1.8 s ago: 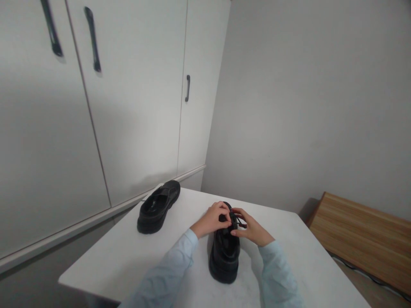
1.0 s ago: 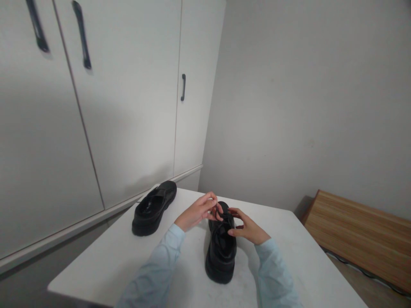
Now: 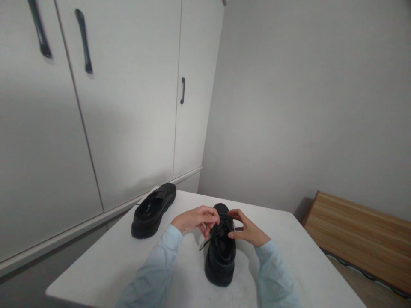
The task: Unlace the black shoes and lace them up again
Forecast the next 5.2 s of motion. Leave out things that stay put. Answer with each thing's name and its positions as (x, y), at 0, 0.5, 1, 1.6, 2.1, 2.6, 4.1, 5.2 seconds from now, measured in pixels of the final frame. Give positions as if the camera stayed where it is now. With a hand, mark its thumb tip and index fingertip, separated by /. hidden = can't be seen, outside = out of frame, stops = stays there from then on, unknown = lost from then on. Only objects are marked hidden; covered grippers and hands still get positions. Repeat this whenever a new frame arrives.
left hand: (219, 220)/(218, 224) (218, 210)/(216, 212) (220, 212)/(217, 214) (216, 211)/(212, 214) (218, 211)/(216, 211) (224, 216)/(222, 217) (218, 211)/(216, 215) (219, 212)/(218, 211)
right hand: (229, 235)/(229, 215) (231, 214)/(232, 217) (229, 214)/(232, 218) (231, 216)/(236, 220) (230, 215)/(233, 218) (226, 215)/(228, 218) (234, 220)/(235, 214) (233, 214)/(235, 214)

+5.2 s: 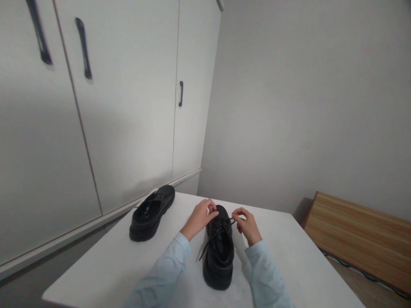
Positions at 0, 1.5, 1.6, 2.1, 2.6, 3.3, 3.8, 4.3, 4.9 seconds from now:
left hand: (217, 214)/(216, 212) (208, 223)/(215, 224) (208, 225)/(214, 225) (219, 222)/(217, 222) (222, 223)/(219, 223) (215, 219)/(209, 221) (213, 223)/(206, 223) (214, 220)/(211, 220) (219, 233)/(218, 226)
right hand: (232, 215)/(233, 216) (232, 230)/(230, 227) (232, 230)/(231, 228) (228, 223)/(231, 228) (222, 219)/(229, 225) (229, 224)/(237, 227) (230, 229)/(237, 229) (230, 227)/(234, 228) (226, 216)/(230, 225)

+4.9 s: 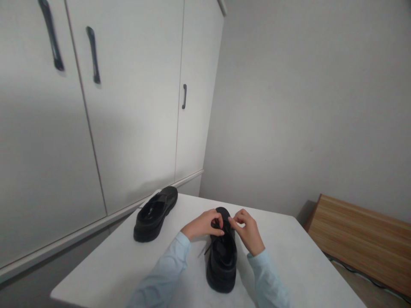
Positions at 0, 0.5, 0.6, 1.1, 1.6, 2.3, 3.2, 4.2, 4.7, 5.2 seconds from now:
left hand: (222, 235)/(222, 228) (222, 236)/(222, 229) (222, 235)/(222, 229) (219, 238)/(221, 229) (217, 239)/(221, 228) (223, 233)/(224, 226) (228, 218)/(226, 220) (227, 231)/(224, 225) (227, 222)/(224, 221) (223, 221)/(222, 219)
right hand: (230, 218)/(233, 227) (226, 239)/(223, 239) (225, 241)/(222, 238) (221, 240)/(220, 240) (224, 236)/(221, 237) (230, 217)/(230, 219) (232, 216)/(231, 219) (234, 214)/(235, 217) (234, 215)/(235, 218) (237, 214)/(237, 214)

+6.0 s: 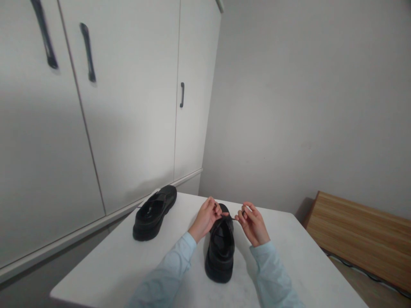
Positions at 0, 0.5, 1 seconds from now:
left hand: (214, 198)/(215, 206) (212, 196)/(210, 204) (212, 198)/(206, 205)
right hand: (245, 207)/(244, 205) (248, 210)/(247, 209) (245, 219)/(247, 219)

